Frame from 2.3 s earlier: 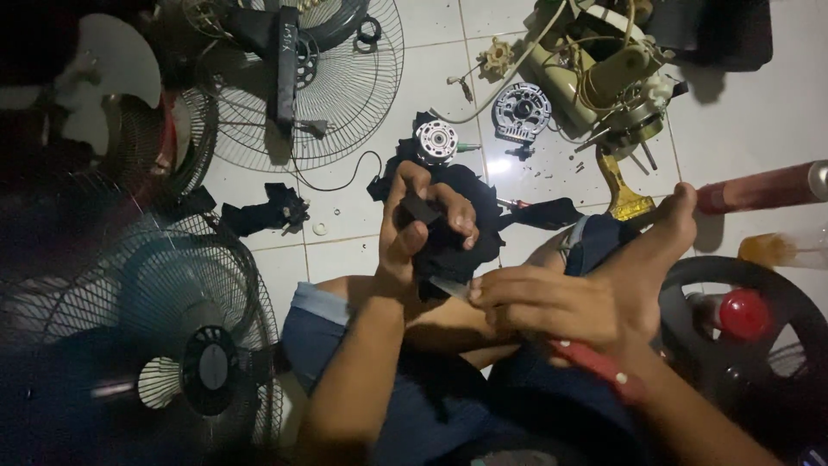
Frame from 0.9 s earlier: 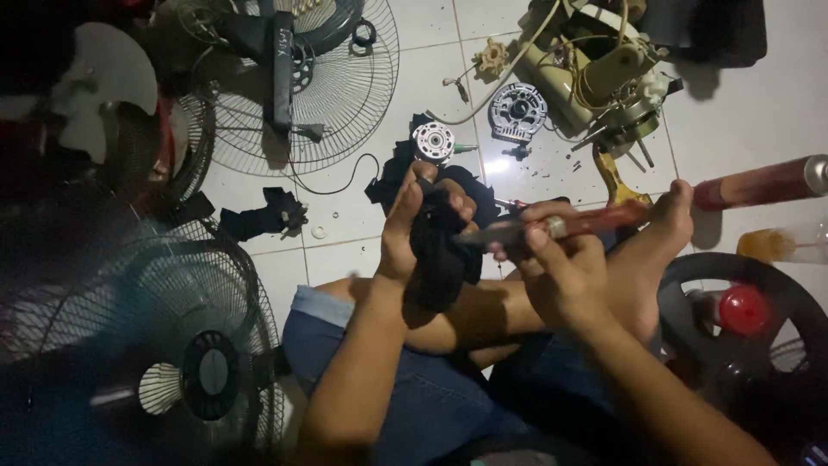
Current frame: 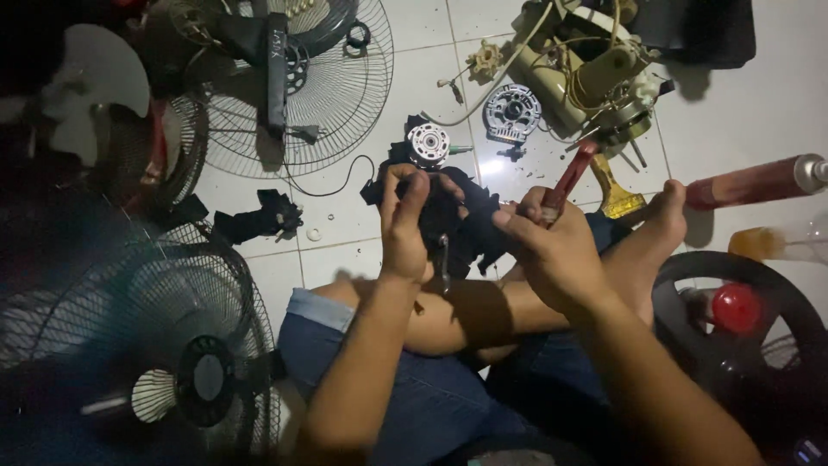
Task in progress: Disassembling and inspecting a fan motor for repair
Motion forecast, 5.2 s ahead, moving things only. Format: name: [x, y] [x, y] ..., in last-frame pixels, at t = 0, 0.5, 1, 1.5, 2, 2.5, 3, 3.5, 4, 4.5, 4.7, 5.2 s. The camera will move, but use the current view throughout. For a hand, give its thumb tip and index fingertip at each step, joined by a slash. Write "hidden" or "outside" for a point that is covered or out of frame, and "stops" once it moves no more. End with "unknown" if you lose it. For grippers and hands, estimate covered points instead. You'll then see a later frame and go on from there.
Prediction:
black gearbox housing with metal link arm: [440, 217] [434, 227] [430, 229] [428, 216] [435, 211] [437, 217] [435, 211] [432, 233] [438, 223] [438, 214] [433, 211] [430, 208]
red-handled knife: [556, 199] [604, 203] [607, 208] [607, 220] [553, 187] [464, 182] [489, 182] [435, 213] [461, 185] [550, 181] [479, 250] [508, 211]
small black rag: [484, 230] [519, 250] [519, 265] [512, 253] [476, 228] [463, 244] [465, 237] [454, 258] [457, 254] [474, 224] [463, 234] [459, 264]
left hand: [421, 173]/[420, 182] [402, 184]/[433, 184] [390, 187]/[424, 197] [398, 166]/[432, 182] [409, 166]/[450, 185] [419, 165]/[437, 176] [404, 169]/[429, 167] [426, 180]/[435, 175] [419, 173]/[442, 174] [412, 170]/[439, 177] [416, 171]/[445, 176] [387, 181]/[400, 188]
right hand: [491, 214]/[528, 223] [526, 236]/[565, 240] [533, 235]/[577, 233] [533, 245]/[593, 226] [475, 202]/[508, 202] [449, 187]/[458, 182] [468, 200]/[483, 195] [460, 232]/[453, 212] [439, 233]/[457, 211] [466, 209]/[482, 206] [453, 229]/[458, 224] [441, 238]/[476, 244]

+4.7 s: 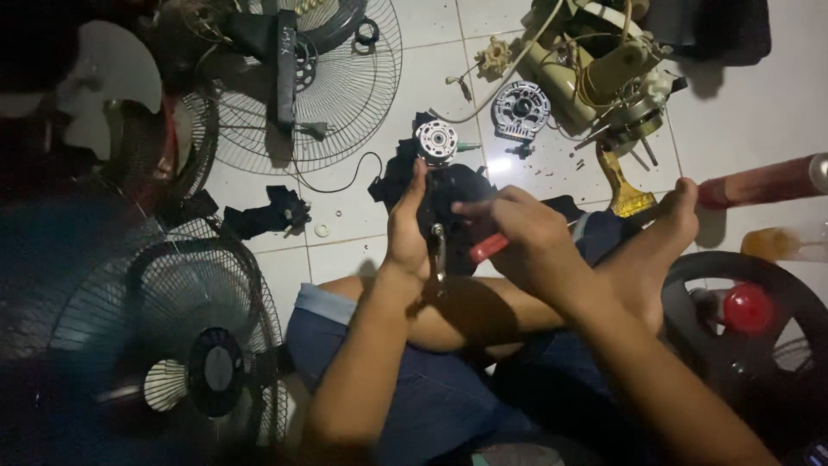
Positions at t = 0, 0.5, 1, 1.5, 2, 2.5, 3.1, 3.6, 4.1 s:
black gearbox housing with metal link arm: [441, 207] [438, 204] [426, 189] [434, 199] [430, 205] [440, 195] [437, 194] [439, 193] [444, 203]
red-handled knife: [486, 246] [516, 208] [529, 207] [541, 211] [524, 213] [518, 209] [535, 207] [513, 194] [601, 176]
small black rag: [471, 230] [467, 260] [473, 259] [469, 245] [469, 252] [469, 256] [468, 240] [465, 257] [500, 215]
left hand: [424, 167]/[453, 173] [396, 176]/[408, 183] [393, 155]/[425, 158] [394, 166]/[436, 171] [382, 192]/[396, 187] [419, 166]/[437, 159] [396, 168]/[398, 160] [413, 167]/[425, 164] [424, 166]/[447, 172]
right hand: [461, 225]/[466, 220] [449, 234]/[483, 241] [475, 237]/[501, 244] [460, 227]/[509, 237] [453, 240]/[488, 244] [457, 217]/[480, 209] [454, 219]/[498, 226] [456, 222]/[488, 215] [529, 195]/[572, 192]

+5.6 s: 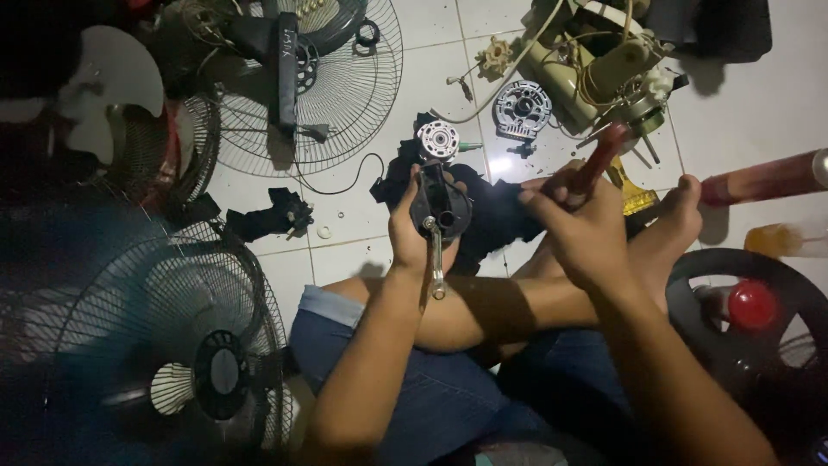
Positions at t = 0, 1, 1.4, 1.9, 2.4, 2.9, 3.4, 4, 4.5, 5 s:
red-handled knife: [585, 177] [571, 200] [545, 197] [541, 193] [547, 195] [543, 212] [535, 196] [609, 176] [578, 197] [589, 207]
small black rag: [502, 216] [478, 240] [478, 233] [472, 237] [471, 241] [470, 247] [471, 249] [536, 225] [485, 227] [486, 224]
left hand: [412, 174]/[435, 177] [416, 167]/[446, 170] [410, 170]/[429, 167] [390, 176]/[408, 169] [397, 171]/[420, 164] [391, 179]/[409, 169] [394, 176]/[415, 165] [404, 171]/[427, 165] [408, 175]/[451, 175] [414, 177]/[429, 167]
right hand: [518, 196]/[542, 205] [535, 200]/[539, 206] [512, 196]/[527, 190] [514, 189]/[529, 182] [520, 188]/[536, 182] [499, 210]/[520, 203] [470, 218]/[525, 184] [540, 193]/[576, 185] [489, 203]/[529, 198] [502, 198]/[560, 191]

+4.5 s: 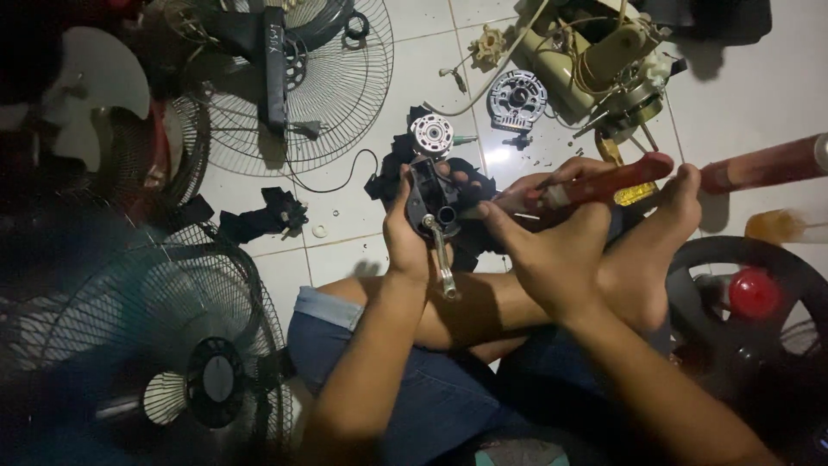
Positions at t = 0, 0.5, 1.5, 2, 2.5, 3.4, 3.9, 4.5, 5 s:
black gearbox housing with metal link arm: [432, 201] [436, 204] [460, 207] [451, 205] [459, 207] [443, 215] [452, 219] [448, 219] [458, 218]
red-handled knife: [576, 193] [587, 203] [547, 197] [640, 178] [583, 183] [631, 179] [623, 187] [643, 194] [548, 240]
small black rag: [481, 225] [482, 222] [485, 219] [532, 193] [510, 211] [547, 200] [537, 204] [485, 214] [479, 207]
left hand: [402, 173]/[446, 172] [407, 175]/[423, 164] [429, 176]/[437, 170] [419, 172]/[435, 167] [432, 177]/[443, 169] [420, 176]/[446, 174] [429, 179]/[453, 175] [428, 180]/[451, 172] [440, 179]/[454, 180]
right hand: [485, 201]/[525, 195] [498, 195]/[557, 187] [480, 192]/[516, 183] [555, 172]/[626, 162] [526, 188]/[580, 169] [580, 168]/[629, 167] [559, 184]/[609, 172] [547, 183]/[621, 174] [480, 234]/[520, 214]

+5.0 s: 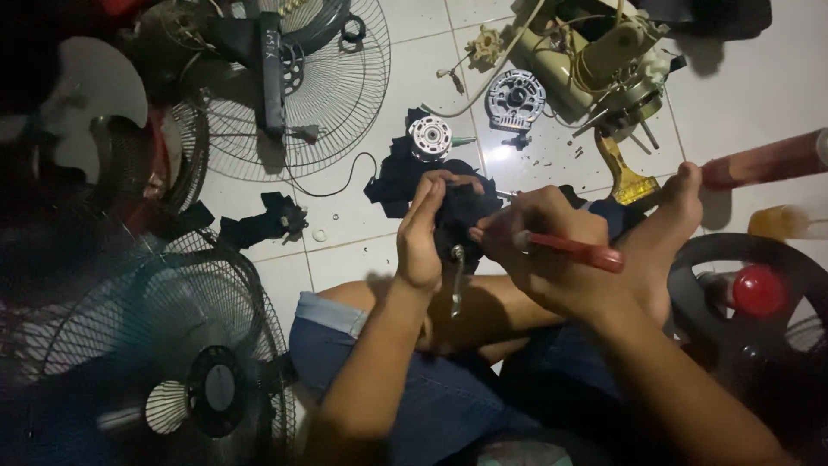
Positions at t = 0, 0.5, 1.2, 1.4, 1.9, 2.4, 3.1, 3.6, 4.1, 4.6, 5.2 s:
black gearbox housing with metal link arm: [455, 223] [453, 220] [456, 218] [457, 216] [456, 213] [448, 217] [461, 216] [448, 223] [443, 210] [398, 183] [345, 164]
red-handled knife: [546, 243] [557, 255] hidden hidden hidden [605, 213] hidden [634, 215] [640, 199] [541, 103] [499, 89]
small black rag: [476, 211] [466, 215] [478, 203] [476, 205] [461, 215] [462, 226] [494, 223] [532, 230] [560, 237] [523, 174] [515, 126]
left hand: [437, 183]/[451, 184] [430, 183]/[450, 184] [443, 182]/[454, 182] [445, 178]/[454, 178] [442, 175]/[451, 176] [432, 180]/[445, 178] [447, 181]/[457, 180] [430, 180]/[456, 180] [422, 177]/[463, 188] [373, 166]/[394, 163] [308, 143]/[340, 135]
right hand: [477, 239]/[517, 218] [484, 234]/[530, 220] [489, 236]/[491, 219] [488, 232]/[493, 218] [479, 217]/[489, 212] [549, 180]/[604, 177] [496, 195]/[533, 201] [553, 202]/[578, 200] [563, 199]/[596, 200] [514, 152]/[524, 147] [513, 156]/[518, 152]

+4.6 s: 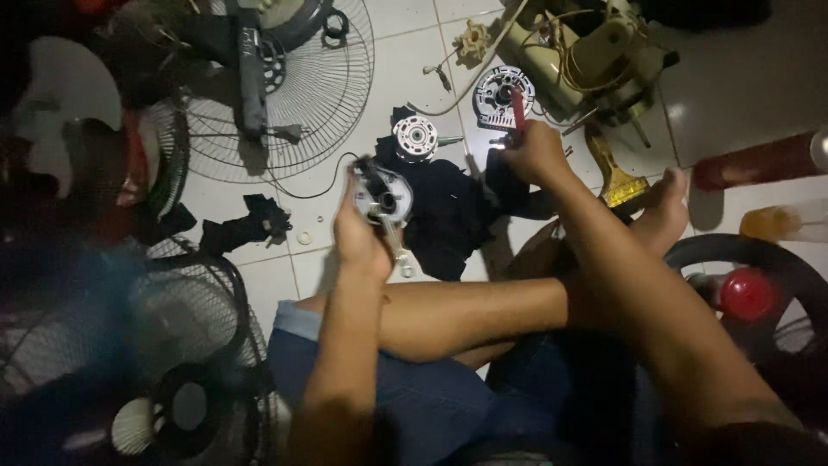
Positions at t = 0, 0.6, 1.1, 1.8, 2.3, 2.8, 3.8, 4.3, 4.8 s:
black gearbox housing with metal link arm: [380, 192] [325, 173] [333, 171] [336, 169] [350, 160] [365, 150] [330, 156] [329, 157] [340, 162]
red-handled knife: [519, 116] [476, 101] [441, 89] stops
small black rag: [510, 181] [502, 131] [508, 146] stops
left hand: [354, 174]/[376, 170] [286, 152]/[320, 142] [296, 147]/[314, 136] [306, 140]/[321, 134] [316, 136]/[342, 142] [333, 132]/[344, 155] [300, 147]/[307, 142] [297, 148]/[311, 136] [306, 151]/[316, 145]
right hand: [505, 154]/[515, 148] [504, 158]/[510, 153] [467, 196]/[466, 190] [454, 176]/[448, 173] [433, 165]/[429, 160] [431, 164]/[429, 153] [459, 202]/[456, 195] [472, 197]/[474, 193] [435, 165]/[434, 115]

